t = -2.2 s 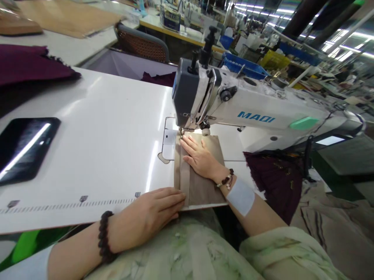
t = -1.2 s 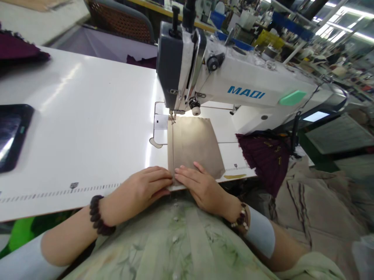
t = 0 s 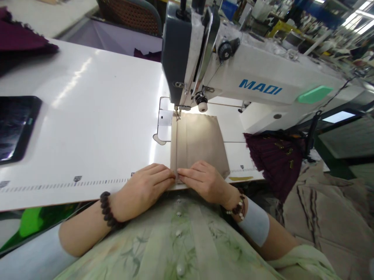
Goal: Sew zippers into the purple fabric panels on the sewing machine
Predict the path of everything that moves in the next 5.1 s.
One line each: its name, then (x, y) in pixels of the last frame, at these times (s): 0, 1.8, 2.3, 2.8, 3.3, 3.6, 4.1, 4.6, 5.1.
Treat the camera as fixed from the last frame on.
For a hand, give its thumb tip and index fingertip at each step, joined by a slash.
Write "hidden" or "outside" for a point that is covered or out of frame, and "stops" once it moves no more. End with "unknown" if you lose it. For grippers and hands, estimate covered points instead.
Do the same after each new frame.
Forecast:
beige fabric pocket piece: (198, 146) hidden hidden (204, 144) (203, 147) (200, 148) (201, 153) (201, 162) (201, 166)
purple zipper with brass pull: hidden (276, 143) (266, 133) (183, 143) (179, 147) (179, 147) (183, 154) (181, 163) (180, 165)
right hand: (184, 182)/(179, 179) (284, 134)/(272, 132) (273, 127)/(268, 131) (183, 158)/(177, 158) (186, 156)/(173, 153) (178, 139)/(178, 135) (182, 144)/(179, 131) (183, 148)/(177, 136) (180, 149)/(176, 134)

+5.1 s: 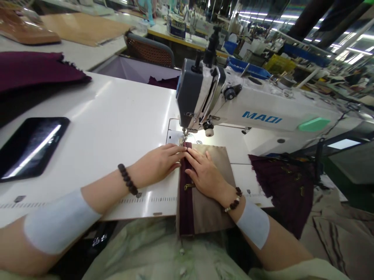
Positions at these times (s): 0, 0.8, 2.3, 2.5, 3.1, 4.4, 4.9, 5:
beige fabric pocket piece: (207, 188) (209, 180) (208, 174) (209, 174) (208, 175) (211, 172) (210, 165) (210, 163)
purple zipper with brass pull: (186, 187) (189, 181) (190, 174) (190, 174) (189, 175) stops
purple fabric panel with slit: (32, 70) (32, 70) (32, 70) (32, 70) (32, 70) (32, 70) outside outside
left hand: (181, 163)/(188, 157) (183, 160)/(187, 148) (188, 215)/(196, 210) (189, 221)/(194, 217) (185, 220)/(193, 216) (67, 143)/(74, 137) outside outside

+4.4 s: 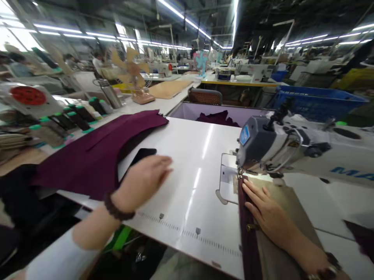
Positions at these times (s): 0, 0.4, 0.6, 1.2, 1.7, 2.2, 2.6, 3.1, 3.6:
beige fabric pocket piece: (280, 229) (278, 218) (278, 215) (278, 226) (277, 235) (287, 257) (289, 260) stops
purple zipper with brass pull: (248, 226) (246, 226) (246, 224) (247, 225) (247, 223) (253, 244) (254, 247) stops
purple fabric panel with slit: (96, 152) (93, 146) (90, 146) (102, 141) (174, 182) (192, 187) (216, 193) (217, 191) (219, 190)
left hand: (170, 173)/(171, 168) (126, 145)/(113, 150) (127, 146)/(113, 151) (134, 115)/(130, 123) (201, 241)/(213, 204) (217, 237)/(231, 221) (264, 216)/(266, 207) unknown
right hand: (247, 202)/(240, 185) (246, 203)/(240, 185) (245, 203)/(240, 185) (246, 201)/(240, 184) (247, 200)/(241, 183) (251, 216)/(244, 196) (253, 221)/(242, 200) (252, 216)/(245, 194) (251, 215)/(242, 195)

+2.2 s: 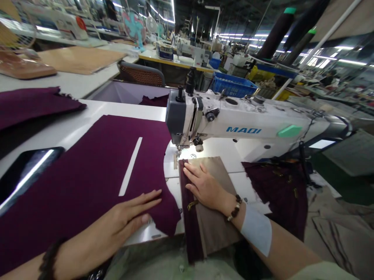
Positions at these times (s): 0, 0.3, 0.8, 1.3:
purple fabric panel with slit: (99, 183) (124, 179) (126, 176) (127, 174)
left hand: (152, 218)/(167, 197) (188, 181)/(195, 173) unknown

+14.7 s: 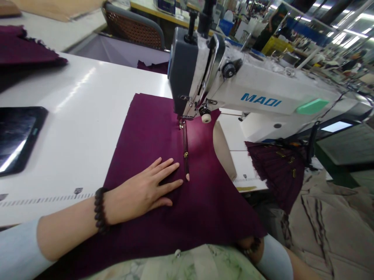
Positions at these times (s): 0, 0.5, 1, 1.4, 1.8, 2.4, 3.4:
beige fabric pocket piece: hidden hidden (221, 153) (222, 152) (222, 149) (220, 145) (216, 128)
purple zipper with brass pull: hidden (185, 154) (185, 154) (186, 152) (186, 152) (187, 146) (185, 133)
purple fabric panel with slit: (167, 187) (165, 185) (166, 185) (166, 183) (165, 182) (165, 174) (161, 150)
left hand: (172, 200)/(183, 182) (180, 204)/(189, 181) (179, 204)/(187, 184) (179, 204)/(186, 184) (185, 206)/(190, 184) (183, 192)/(189, 174) (179, 157)/(186, 147)

